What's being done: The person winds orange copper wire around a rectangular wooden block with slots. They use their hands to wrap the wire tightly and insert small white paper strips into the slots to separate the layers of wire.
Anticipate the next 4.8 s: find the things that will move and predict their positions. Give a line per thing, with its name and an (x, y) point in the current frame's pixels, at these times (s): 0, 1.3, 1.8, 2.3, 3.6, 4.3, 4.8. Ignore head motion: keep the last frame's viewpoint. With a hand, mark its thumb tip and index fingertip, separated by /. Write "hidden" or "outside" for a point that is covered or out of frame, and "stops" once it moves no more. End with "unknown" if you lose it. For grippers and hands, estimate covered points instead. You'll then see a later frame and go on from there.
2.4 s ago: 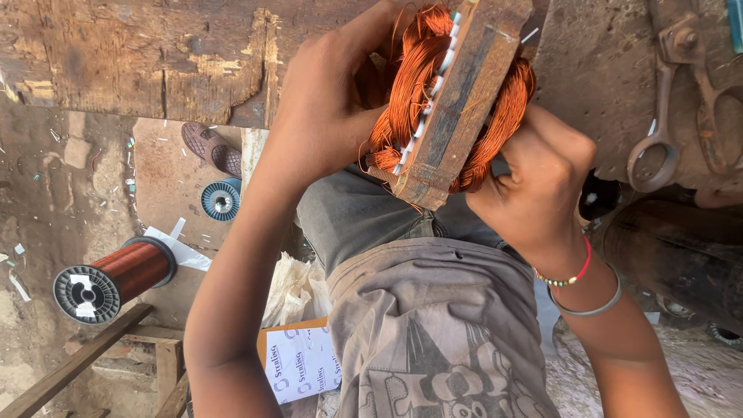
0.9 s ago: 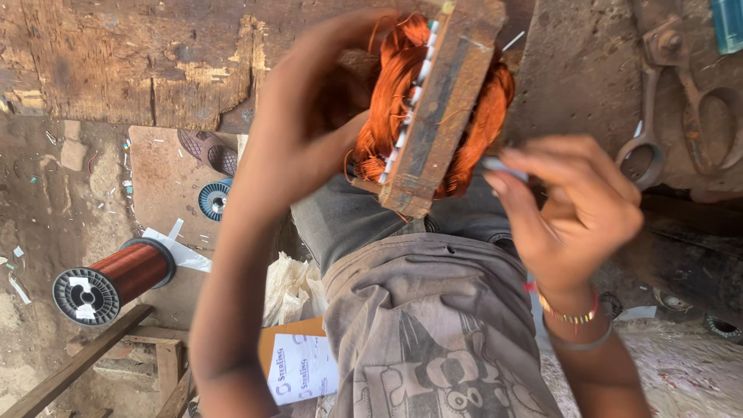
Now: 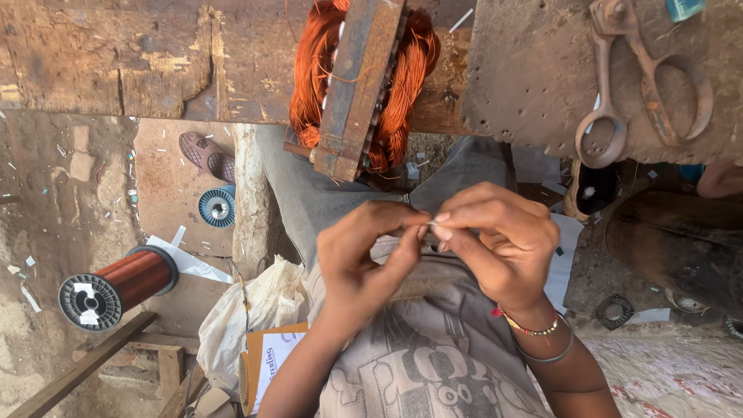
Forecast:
rectangular slotted block wound with copper wire: (360, 84) (385, 92) (404, 90) (404, 94) (404, 90) (401, 91) (389, 89)
small white paper strip: (434, 226) hidden hidden hidden hidden hidden (482, 169)
left hand: (417, 228)/(416, 215) (342, 97)/(311, 11) (366, 92)/(350, 12) (370, 91)/(347, 8) (371, 95)/(346, 7) (377, 95)/(350, 3) (318, 95)/(293, 27)
right hand: (443, 224)/(445, 219) (438, 117)/(430, 116) (392, 125)/(414, 105) (383, 130)/(408, 104) (381, 135)/(413, 112) (396, 129)/(413, 111) (477, 166)/(484, 152)

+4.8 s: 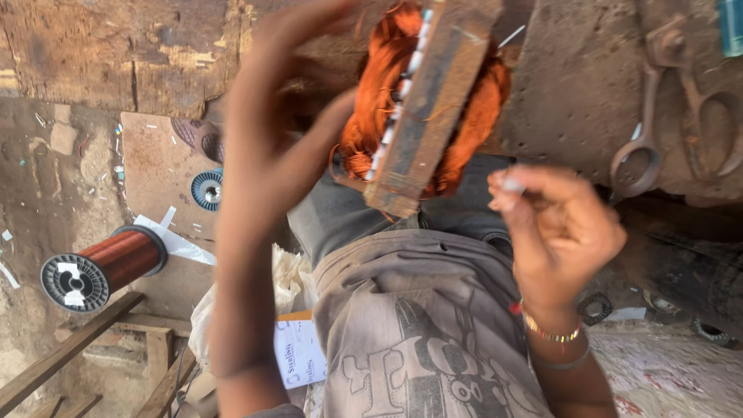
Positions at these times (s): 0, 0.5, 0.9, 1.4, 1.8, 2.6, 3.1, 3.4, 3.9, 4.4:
rectangular slotted block wound with copper wire: (430, 102) (403, 91) (403, 91) (403, 91) (403, 91) (417, 108) (420, 104) (395, 90) (392, 98) (392, 98)
small white paper strip: (511, 185) (467, 236) (458, 246) hidden hidden hidden hidden hidden hidden (442, 246)
left hand: (344, 99)/(322, 23) (456, 248)/(454, 232) (438, 252)/(438, 240) (332, 281)/(330, 276) (313, 70)/outside (382, 82)/outside (374, 88)/outside (393, 84)/(392, 3) (326, 214)/(321, 208) (434, 256)/(433, 233)
right hand: (506, 181)/(515, 167) (473, 234)/(480, 222) (489, 256)/(504, 227) (493, 301)/(497, 287) (481, 146)/(485, 125) (431, 143)/(446, 123) (439, 148)/(453, 157) (511, 195)/(503, 188) (486, 277)/(476, 276) (462, 237)/(462, 236)

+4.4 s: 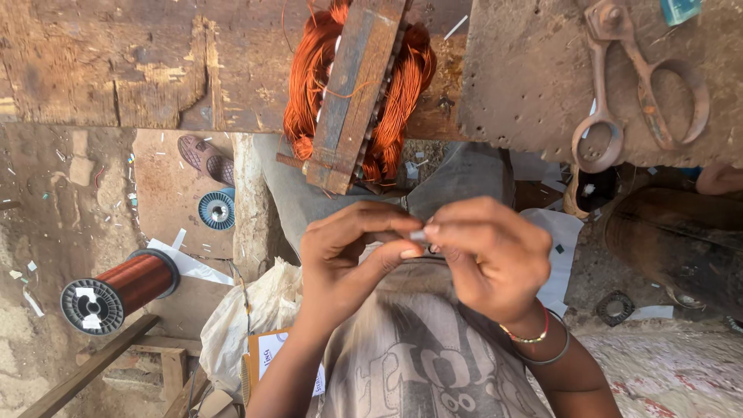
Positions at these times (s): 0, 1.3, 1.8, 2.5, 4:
rectangular slotted block wound with copper wire: (358, 91) (386, 84) (390, 85) (363, 73) (358, 90)
small white paper strip: (419, 236) hidden (474, 245) hidden hidden
left hand: (413, 246)/(410, 223) (353, 78)/(342, 5) (343, 86)/(342, 7) (349, 70)/(331, 12) (341, 71)/(316, 47)
right hand: (439, 226)/(437, 224) (433, 120)/(430, 115) (467, 199)/(470, 194) (453, 209)/(453, 207) (405, 117)/(418, 124)

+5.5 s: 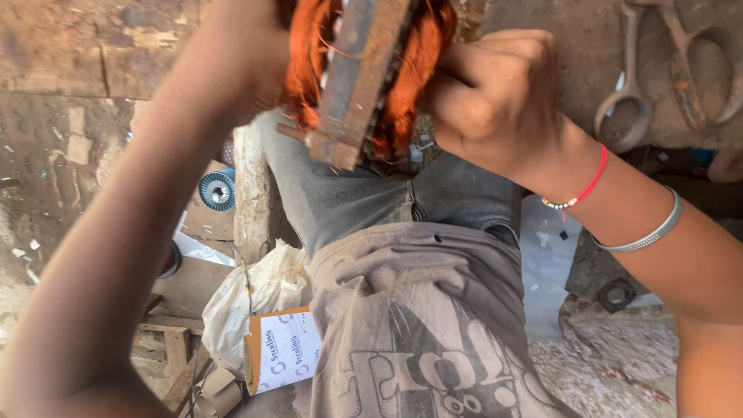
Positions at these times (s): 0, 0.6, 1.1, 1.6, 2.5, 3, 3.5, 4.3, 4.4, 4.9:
rectangular slotted block wound with copper wire: (367, 60) (367, 68) (372, 77) (363, 75) (363, 75) (375, 70) (379, 65) (377, 69) (377, 70) (380, 65)
left hand: (360, 47)/(340, 16) (368, 51)/(356, 11) (374, 68)/outside (272, 147)/(249, 142) (392, 236)/(389, 221) (364, 68)/(352, 3) (370, 64)/outside (374, 65)/(356, 8) stops
right hand: (445, 85)/(449, 96) (452, 84)/(451, 101) (458, 119)/(480, 128) (601, 409)/outside (451, 215)/(450, 203) (446, 107)/(440, 105) (401, 106)/(418, 88) (425, 106)/(430, 101) (418, 109)/(427, 101) (446, 97)/(442, 89)

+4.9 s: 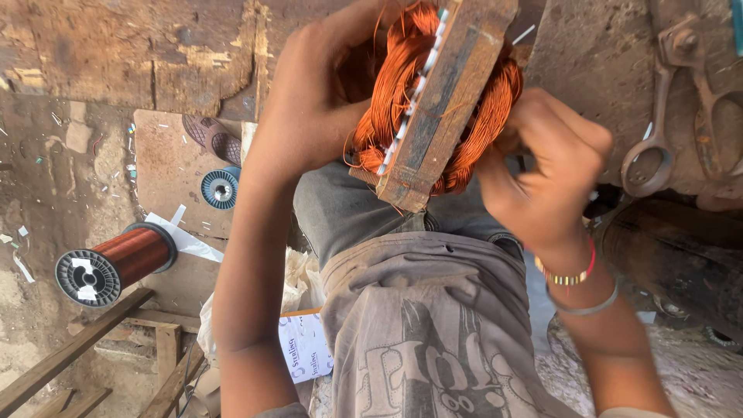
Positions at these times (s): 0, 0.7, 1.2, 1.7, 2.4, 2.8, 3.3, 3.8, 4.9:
rectangular slotted block wound with copper wire: (443, 102) (440, 105) (442, 106) (432, 92) (423, 104) (411, 92) (422, 100) (423, 102) (474, 63)
left hand: (415, 91)/(406, 39) (416, 97)/(403, 50) (407, 83)/(400, 35) (399, 80)/(410, 25) (332, 93)/(386, 32) (395, 65)/(392, 26) (389, 72)/(398, 38) (399, 90)/(412, 40) outside/(385, 14)
right hand: (484, 128)/(482, 121) (472, 142)/(483, 138) (431, 146)/(459, 129) (477, 121)/(486, 124) (479, 127)/(478, 130) (465, 116)/(471, 119) (461, 117)/(467, 124) (456, 138)/(464, 144) (448, 190)/(451, 150)

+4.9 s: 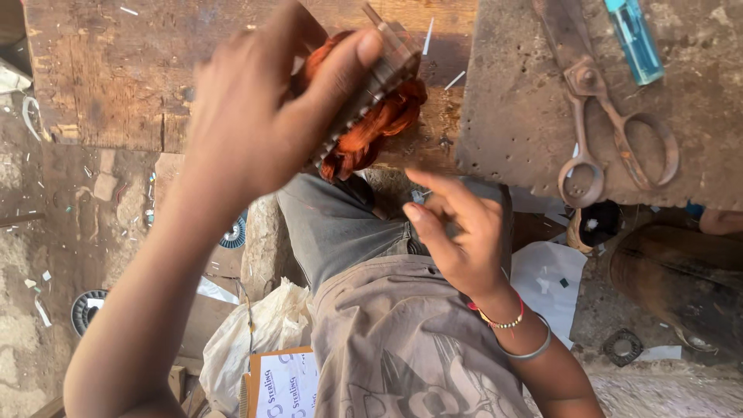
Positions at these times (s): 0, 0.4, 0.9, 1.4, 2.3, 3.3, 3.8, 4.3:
rectangular slotted block wound with copper wire: (362, 100) (361, 90) (359, 92) (368, 96) (376, 104) (392, 125) (383, 119) (378, 101)
left hand: (372, 49)/(329, 66) (367, 41)/(336, 49) (302, 12)/(323, 27) (312, 105)/(322, 92) (334, 110)/(340, 94) (333, 110)/(336, 73) (340, 113)/(348, 75) (345, 107)/(341, 65)
right hand: (411, 209)/(411, 173) (373, 205)/(376, 141) (394, 137)/(390, 131) (402, 137)/(405, 140) (501, 193)/(511, 186) (424, 171)/(401, 163) (418, 154)/(420, 156) (417, 149)/(418, 138)

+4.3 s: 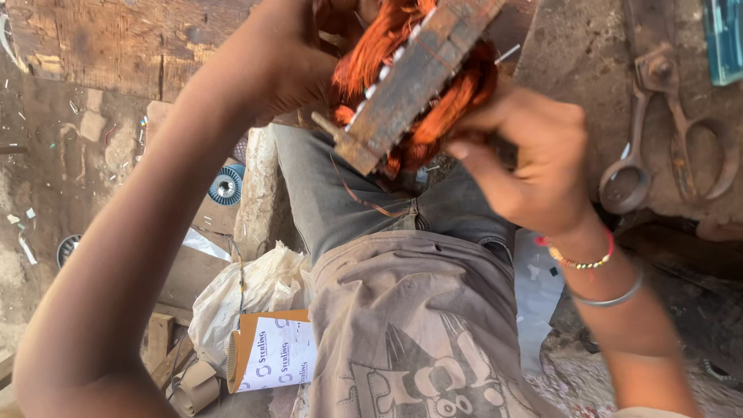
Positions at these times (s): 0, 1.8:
left hand: (378, 81)/(377, 33) (348, 71)/(363, 33)
right hand: (458, 136)/(462, 124) (419, 141)/(456, 148)

